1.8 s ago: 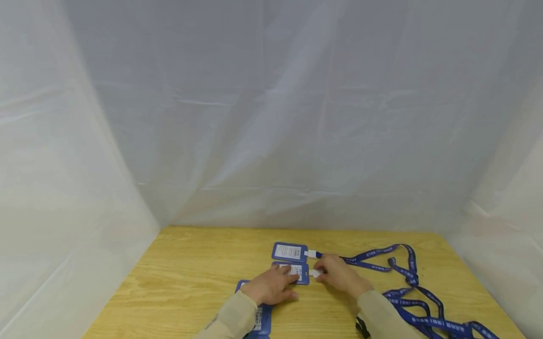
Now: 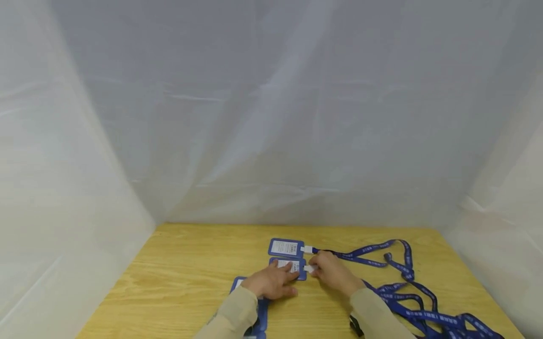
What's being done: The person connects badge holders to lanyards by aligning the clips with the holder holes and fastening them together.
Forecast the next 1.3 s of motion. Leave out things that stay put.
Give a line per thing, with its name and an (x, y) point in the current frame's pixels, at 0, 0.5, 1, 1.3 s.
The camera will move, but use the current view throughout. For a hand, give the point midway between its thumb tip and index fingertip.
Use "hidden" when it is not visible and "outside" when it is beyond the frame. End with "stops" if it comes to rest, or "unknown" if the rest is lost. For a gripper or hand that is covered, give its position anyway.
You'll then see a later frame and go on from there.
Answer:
right hand: (302, 266) (300, 266) (301, 266) (305, 256)

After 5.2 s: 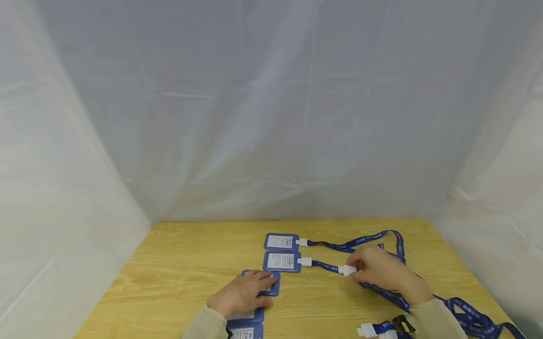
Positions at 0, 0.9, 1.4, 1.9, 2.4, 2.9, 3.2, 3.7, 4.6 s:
blue badge holder: (260, 282) (264, 282) (267, 282) (271, 282) (274, 282) (277, 283) (278, 282) stops
blue lanyard with white clip: (449, 305) (434, 299) (430, 301) (424, 302) (412, 303) (406, 301) (404, 300) (403, 299) (400, 297)
left hand: (269, 285) (268, 291) (269, 290) (274, 290) (277, 291) (280, 292) (281, 292) (284, 292) (287, 291)
right hand: (336, 270) (325, 273) (317, 279) (313, 282) (306, 283) (302, 284) (299, 283) (297, 281) (295, 276)

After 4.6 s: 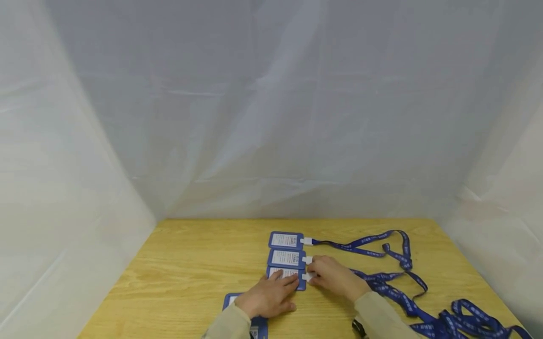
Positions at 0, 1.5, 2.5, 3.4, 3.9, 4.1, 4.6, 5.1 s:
blue badge holder: (234, 301) (234, 301) (249, 305) (255, 305) (258, 305) (262, 305) (270, 306) (274, 306)
blue lanyard with white clip: (382, 331) (382, 331) (466, 317) (461, 316) (456, 314) (454, 314) (448, 312) (442, 311)
left hand: (291, 289) (288, 285) (255, 310) (258, 320) (261, 319) (265, 320) (272, 321) (279, 317)
right hand: (299, 275) (359, 316) (355, 315) (344, 306) (338, 307) (337, 307) (332, 305) (329, 305)

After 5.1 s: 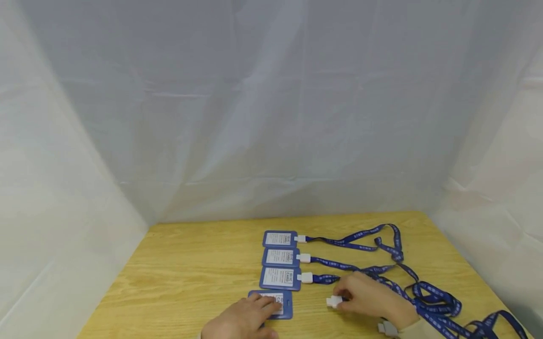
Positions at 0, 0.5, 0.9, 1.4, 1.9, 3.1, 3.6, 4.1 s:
blue badge holder: (270, 304) (277, 305) (278, 305) (280, 305) (283, 306) (287, 305) (282, 303) (283, 303)
blue lanyard with white clip: (433, 299) (429, 301) (424, 301) (417, 301) (415, 301) (413, 307) stops
left hand: (274, 315) (279, 320) (281, 321) (283, 322) (285, 322) (292, 325) (289, 323) (289, 322)
right hand: (323, 300) (320, 302) (313, 302) (303, 302) (301, 301) (304, 298) (314, 293) (358, 301)

